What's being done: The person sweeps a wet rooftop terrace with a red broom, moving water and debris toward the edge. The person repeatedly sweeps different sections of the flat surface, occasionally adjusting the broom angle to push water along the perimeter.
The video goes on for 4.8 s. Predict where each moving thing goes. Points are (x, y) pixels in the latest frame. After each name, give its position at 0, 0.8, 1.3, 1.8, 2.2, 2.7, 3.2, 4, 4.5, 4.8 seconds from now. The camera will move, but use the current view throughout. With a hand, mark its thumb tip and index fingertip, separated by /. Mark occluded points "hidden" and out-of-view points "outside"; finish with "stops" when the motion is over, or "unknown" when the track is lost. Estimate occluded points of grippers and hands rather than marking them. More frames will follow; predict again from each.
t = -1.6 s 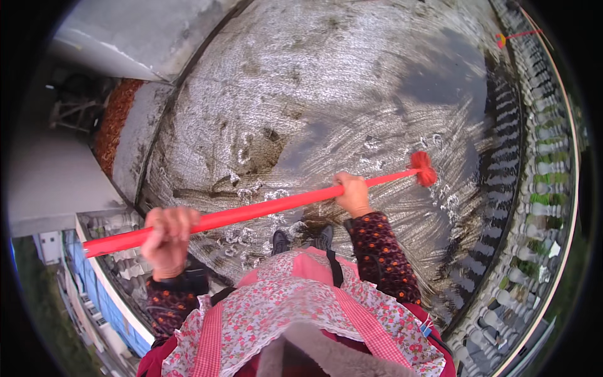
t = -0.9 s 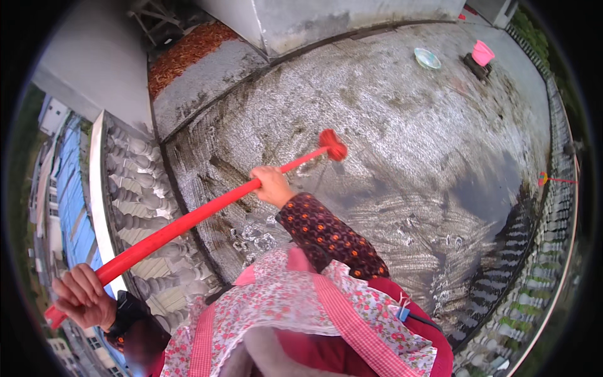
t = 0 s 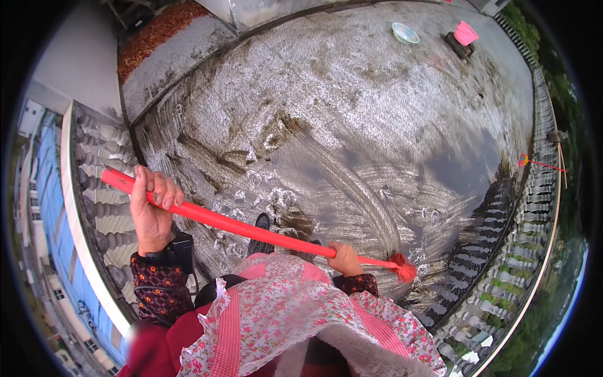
red long-handled broom: (287, 242) (201, 164) (191, 163) (225, 136) (238, 148) (187, 130) (143, 126) (97, 138) (98, 133) (93, 138)
left hand: (132, 171)/(143, 191) (64, 227)/(75, 245) (42, 241)/(52, 261) unknown
right hand: (324, 253)/(327, 248) (232, 161)/(232, 158) (209, 167)/(207, 163) (242, 164)/(240, 158) (307, 156)/(306, 151) (261, 130)/(259, 126) (205, 111)/(204, 109) (128, 148)/(122, 151) (124, 138)/(121, 139) (119, 151)/(114, 154)

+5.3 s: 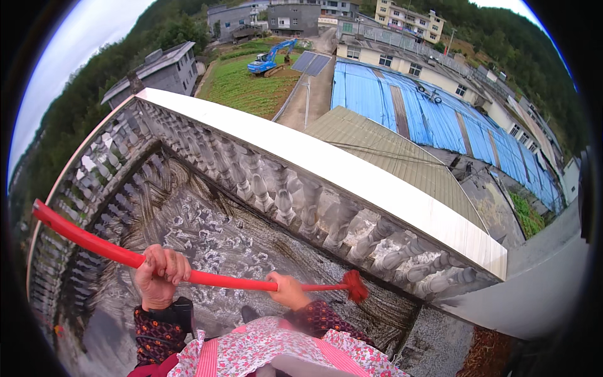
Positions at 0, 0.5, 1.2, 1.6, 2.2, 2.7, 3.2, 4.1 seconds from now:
red long-handled broom: (236, 283) (167, 271) (183, 227) (142, 205) (101, 179) (100, 186) (102, 136) (133, 116)
left hand: (147, 257)/(160, 274) (90, 254)/(96, 266) (122, 189)/(123, 201) (90, 173)/(91, 185) (68, 164)/(69, 174) (70, 173)/(71, 180) (71, 142)/(68, 148) (146, 116)/(145, 118)
right hand: (266, 288)/(267, 280) (200, 276)/(198, 271) (211, 245)/(210, 241) (171, 225)/(165, 221) (125, 190)/(124, 186) (126, 196)/(123, 196) (100, 152)/(100, 150) (136, 54)/(137, 55)

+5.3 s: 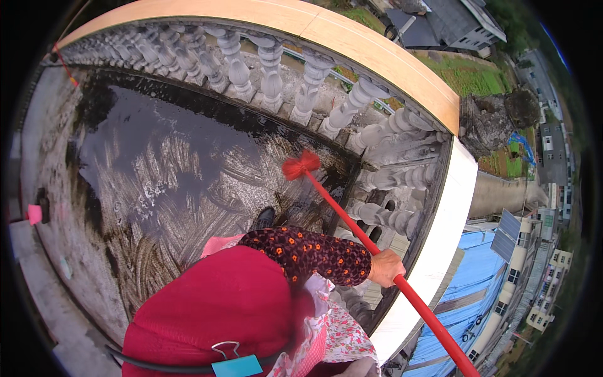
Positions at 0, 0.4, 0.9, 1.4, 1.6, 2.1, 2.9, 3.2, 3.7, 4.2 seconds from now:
red long-handled broom: (382, 257) (390, 208) (418, 215) (434, 236) (407, 208) (416, 223) (392, 205) (387, 214) (367, 211) (297, 149)
left hand: (389, 277)/(388, 273) (370, 201)/(367, 198) (396, 214)/(396, 210) (422, 244)/(424, 243) (384, 206)/(384, 205) (403, 228)/(401, 225) (372, 204)/(369, 201) (373, 211)/(368, 207) (350, 203)/(346, 199) (286, 146)/(281, 142)

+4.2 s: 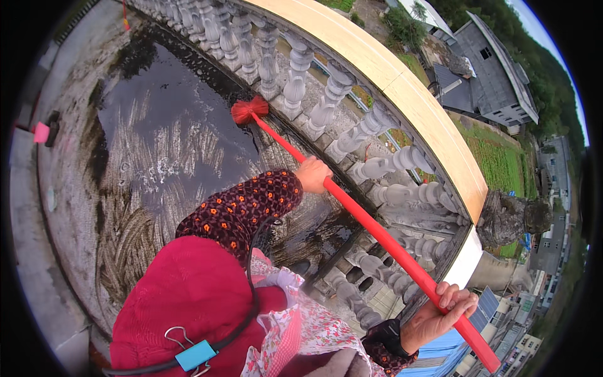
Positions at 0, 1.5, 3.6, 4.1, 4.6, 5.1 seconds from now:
red long-handled broom: (347, 202) (348, 216) (176, 117) (167, 75) (220, 130) (280, 128)
left hand: (327, 186)/(322, 181) (366, 258)/(368, 254) unknown
right hand: (472, 302)/(460, 303) (509, 367)/(501, 366) (191, 107)/(197, 108) (174, 88)/(180, 88) (228, 144)/(234, 140) (273, 136)/(278, 138)

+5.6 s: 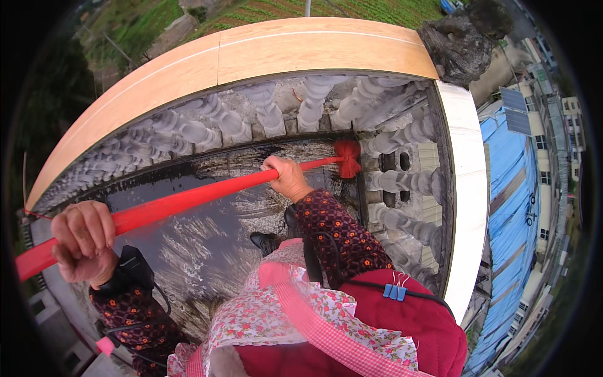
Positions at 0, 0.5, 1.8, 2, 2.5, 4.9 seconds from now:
red long-handled broom: (236, 185) (218, 196) (224, 262) (217, 288) (209, 304) (321, 341)
right hand: (263, 168)/(267, 167) (230, 183)/(236, 179) (233, 236)/(238, 234) (232, 259)/(235, 256) (214, 293)/(214, 292) (313, 290)/(315, 289)

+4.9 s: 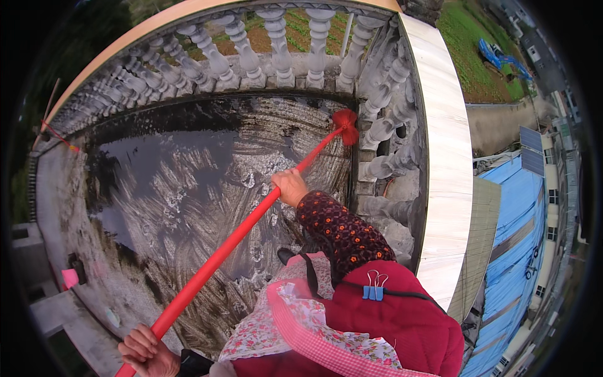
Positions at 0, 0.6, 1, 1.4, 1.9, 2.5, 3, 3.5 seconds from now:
red long-handled broom: (256, 215) (242, 212) (227, 266) (214, 278) (205, 290) (231, 318) (249, 307) (250, 318)
right hand: (274, 188)/(276, 185) (262, 186)/(265, 183) (228, 280)/(223, 276) (218, 293)/(213, 288) (215, 276)/(214, 272) (245, 290)/(244, 286) (259, 276)/(262, 273) (256, 311)/(253, 307)

